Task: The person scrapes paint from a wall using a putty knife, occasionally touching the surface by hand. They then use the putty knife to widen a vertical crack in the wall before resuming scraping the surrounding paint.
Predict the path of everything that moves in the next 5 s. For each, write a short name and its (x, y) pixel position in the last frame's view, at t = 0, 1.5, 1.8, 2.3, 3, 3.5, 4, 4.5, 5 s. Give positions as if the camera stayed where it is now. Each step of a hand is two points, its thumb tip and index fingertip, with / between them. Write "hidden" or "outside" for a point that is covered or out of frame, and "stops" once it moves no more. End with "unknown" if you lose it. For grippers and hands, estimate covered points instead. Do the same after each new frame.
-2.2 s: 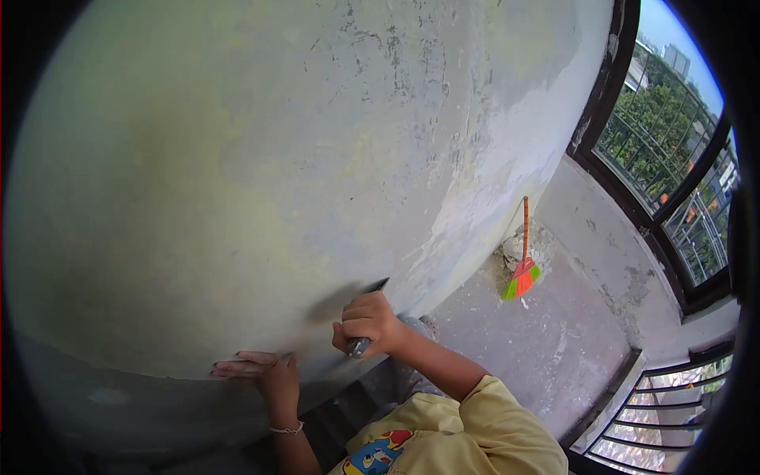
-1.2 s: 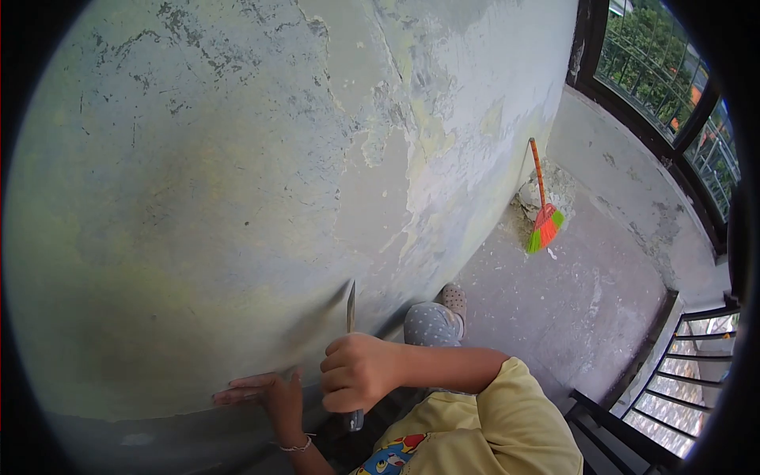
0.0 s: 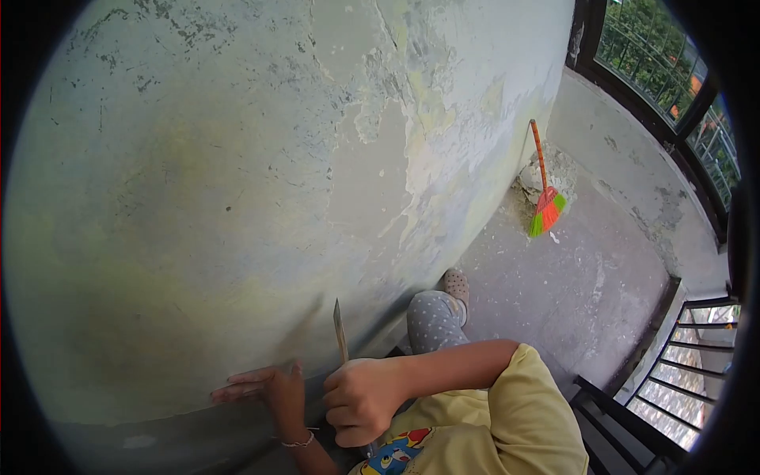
metal putty knife: (348, 368) (342, 375) (345, 351) (341, 370) (351, 357) (349, 339) (352, 334) (357, 352) (357, 350)
right hand: (342, 395)/(350, 385) (339, 408)/(341, 402) (340, 398)/(340, 391) (336, 405)/(337, 396) (343, 392)/(345, 386) (331, 381)/(337, 375) (325, 373)/(345, 373) (333, 393)/(346, 382) (334, 393)/(347, 384)

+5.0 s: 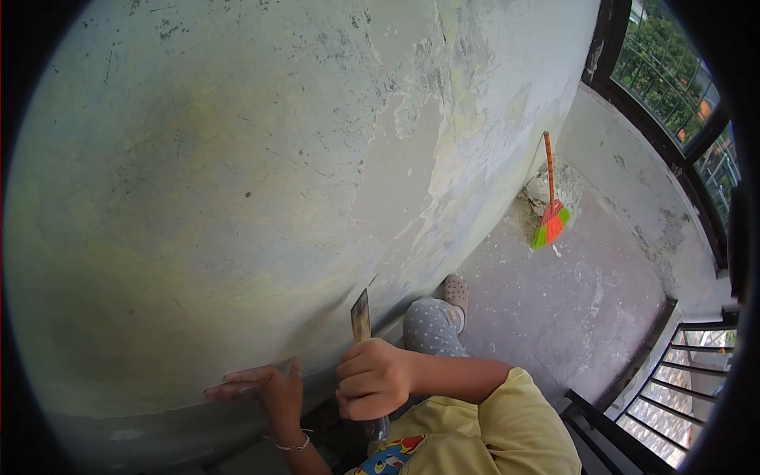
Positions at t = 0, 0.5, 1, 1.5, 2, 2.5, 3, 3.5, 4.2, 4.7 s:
metal putty knife: (367, 356) (360, 342) (369, 333) (366, 367) (368, 352) (373, 336) (385, 304) (362, 329) (358, 339) (359, 391)
right hand: (340, 399)/(355, 391) (330, 369)/(351, 369) (342, 392)/(364, 391) (339, 400)/(366, 397) (337, 375)/(364, 382) (345, 351)/(378, 366) (358, 324)/(382, 333) (331, 393)/(357, 387) (334, 388)/(347, 380) (340, 447)/(347, 431)

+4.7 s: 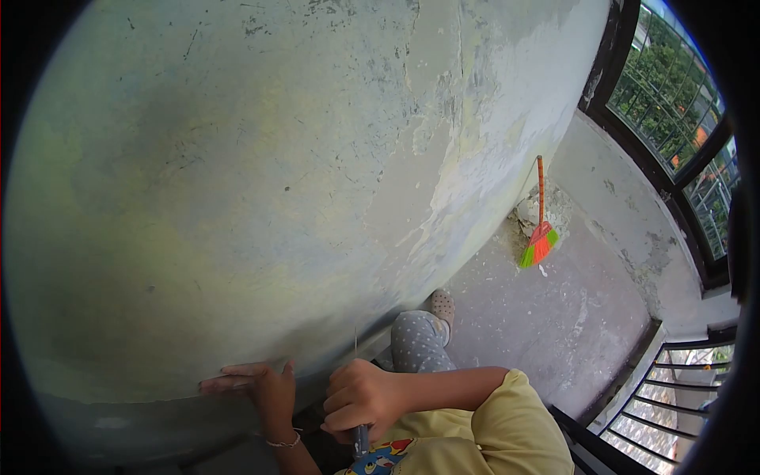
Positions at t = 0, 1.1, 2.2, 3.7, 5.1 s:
metal putty knife: (357, 386) (351, 343) (372, 331) (364, 331) (341, 403)
left hand: (285, 357)/(217, 372) (281, 355)/(219, 370) (284, 354)/(217, 369) (283, 356)/(218, 369) (325, 393)/(263, 375)
right hand: (337, 440)/(345, 425) (319, 399)/(346, 400) (349, 392)/(379, 393) (327, 389)/(358, 388) (357, 437)/(380, 430)

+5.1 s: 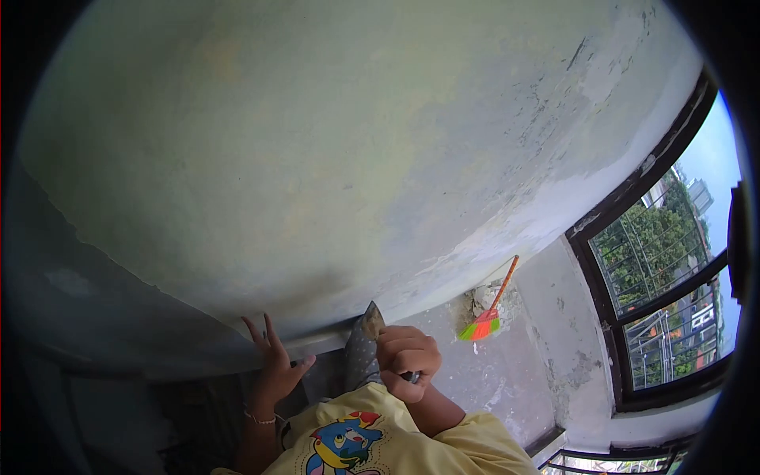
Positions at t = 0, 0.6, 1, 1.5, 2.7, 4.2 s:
metal putty knife: (387, 341) (404, 310) (390, 325) (356, 317) (370, 288) (346, 323)
left hand: (307, 354)/(257, 315) (225, 316)/(258, 299) (198, 345)/(180, 321) (211, 345)/(184, 316) (203, 349)/(218, 328) (254, 349)/(267, 333)
right hand: (390, 371)/(409, 369) (417, 324)/(427, 326) (416, 330)/(423, 334) (380, 319)/(388, 325) (380, 274)/(391, 283) (348, 319)/(360, 333)

